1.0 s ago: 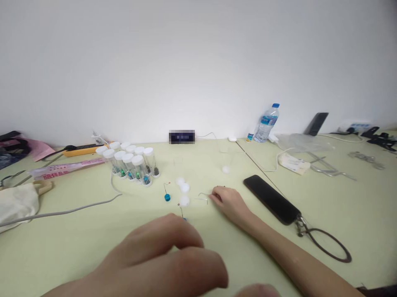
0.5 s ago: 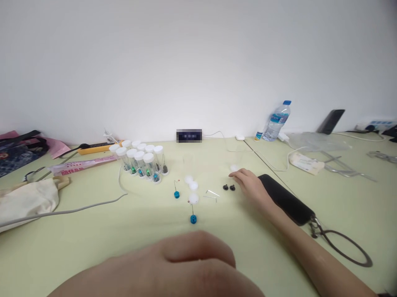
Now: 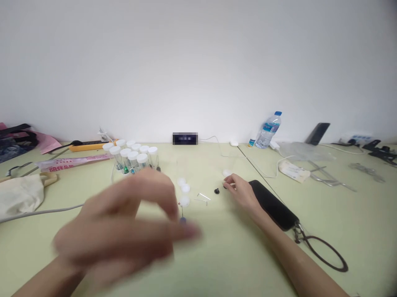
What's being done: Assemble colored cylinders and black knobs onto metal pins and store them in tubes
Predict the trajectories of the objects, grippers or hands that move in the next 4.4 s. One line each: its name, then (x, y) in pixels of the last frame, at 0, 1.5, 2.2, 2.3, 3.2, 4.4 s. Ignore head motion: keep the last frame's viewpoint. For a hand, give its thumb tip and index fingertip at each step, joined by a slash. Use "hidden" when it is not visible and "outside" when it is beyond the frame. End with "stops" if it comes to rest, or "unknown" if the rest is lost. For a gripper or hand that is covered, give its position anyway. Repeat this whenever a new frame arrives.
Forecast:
metal pin with blue cylinder: hidden (229, 261) (209, 223) (202, 212) (200, 204) (200, 208)
metal pin with blue cylinder: (183, 219) (183, 219) (178, 203) (180, 198) stops
black knob: (225, 186) (215, 193) hidden hidden (211, 205) (211, 208)
left hand: (175, 242)/(179, 228) (239, 283)/(237, 262) (219, 235)/(216, 225) (211, 219)/(208, 212) (206, 212)/(201, 205) (206, 214)/(202, 209)
right hand: (227, 183)/(228, 186) (214, 197)/(209, 192) (185, 219)/(177, 218) (191, 217)/(185, 217) (215, 208)/(210, 203) (213, 210)/(212, 207)

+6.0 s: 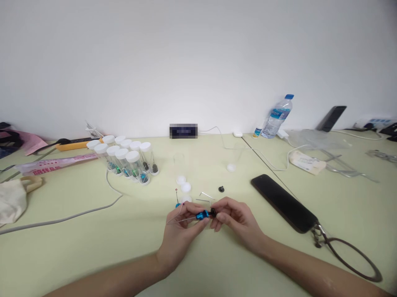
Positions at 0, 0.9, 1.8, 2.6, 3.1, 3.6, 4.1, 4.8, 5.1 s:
right hand: (217, 215)/(213, 212) (226, 202)/(209, 207) (232, 203)/(210, 204) (228, 200)/(210, 211) (230, 199)/(210, 209) (229, 198)/(212, 209) (229, 199)/(213, 213) (230, 198)/(211, 208) (232, 198)/(211, 206)

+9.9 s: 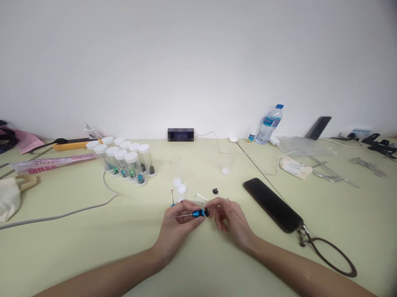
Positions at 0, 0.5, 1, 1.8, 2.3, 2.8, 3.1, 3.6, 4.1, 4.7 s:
right hand: (224, 197)/(206, 208) (223, 196)/(206, 208) (223, 197)/(207, 214) (223, 197)/(207, 213) (223, 197)/(206, 209) (222, 196)/(208, 212) (222, 196)/(207, 212) (222, 197)/(209, 216) stops

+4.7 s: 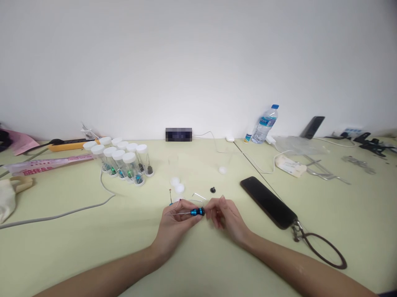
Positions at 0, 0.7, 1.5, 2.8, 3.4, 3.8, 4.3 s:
metal pin with blue cylinder: (195, 212) (196, 213) (194, 215) (195, 212) (198, 213) (202, 218) (204, 218)
black knob: (202, 211) (204, 213) (200, 215) (203, 213) (204, 212) (208, 217) (209, 219)
left hand: (201, 216)/(197, 212) (202, 218)/(199, 212) (201, 221)/(198, 216) (203, 219)/(199, 210) (206, 218)/(204, 213) (208, 223)/(208, 215) (206, 219)/(211, 217)
right hand: (220, 195)/(205, 215) (219, 197)/(206, 222) (203, 213)/(201, 221) (216, 201)/(206, 210) (207, 211)/(202, 218) (208, 213)/(212, 231) (209, 215)/(207, 231)

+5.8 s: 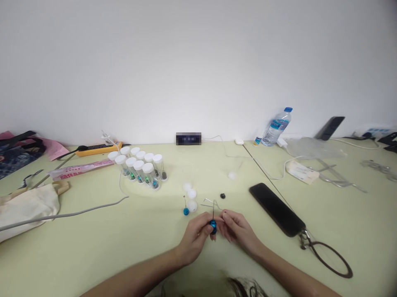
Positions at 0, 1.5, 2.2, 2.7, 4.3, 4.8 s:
metal pin with blue cylinder: (213, 224) (207, 158) (210, 154) (202, 150) (177, 200) (181, 176)
black knob: (214, 231) (203, 161) (206, 157) (195, 151) (172, 204) (180, 180)
clear plastic tube: (187, 178) (199, 182) (202, 170) (191, 166) (181, 197) (181, 170)
left hand: (213, 225)/(224, 222) (185, 175)/(186, 169) (195, 168)/(196, 163) (200, 165)/(195, 154) (203, 178)/(204, 171) (187, 159)/(183, 151)
right hand: (223, 213)/(223, 230) (216, 146)/(215, 150) (223, 143)/(220, 146) (228, 140)/(224, 143) (206, 176)/(209, 196) (212, 189)/(215, 191)

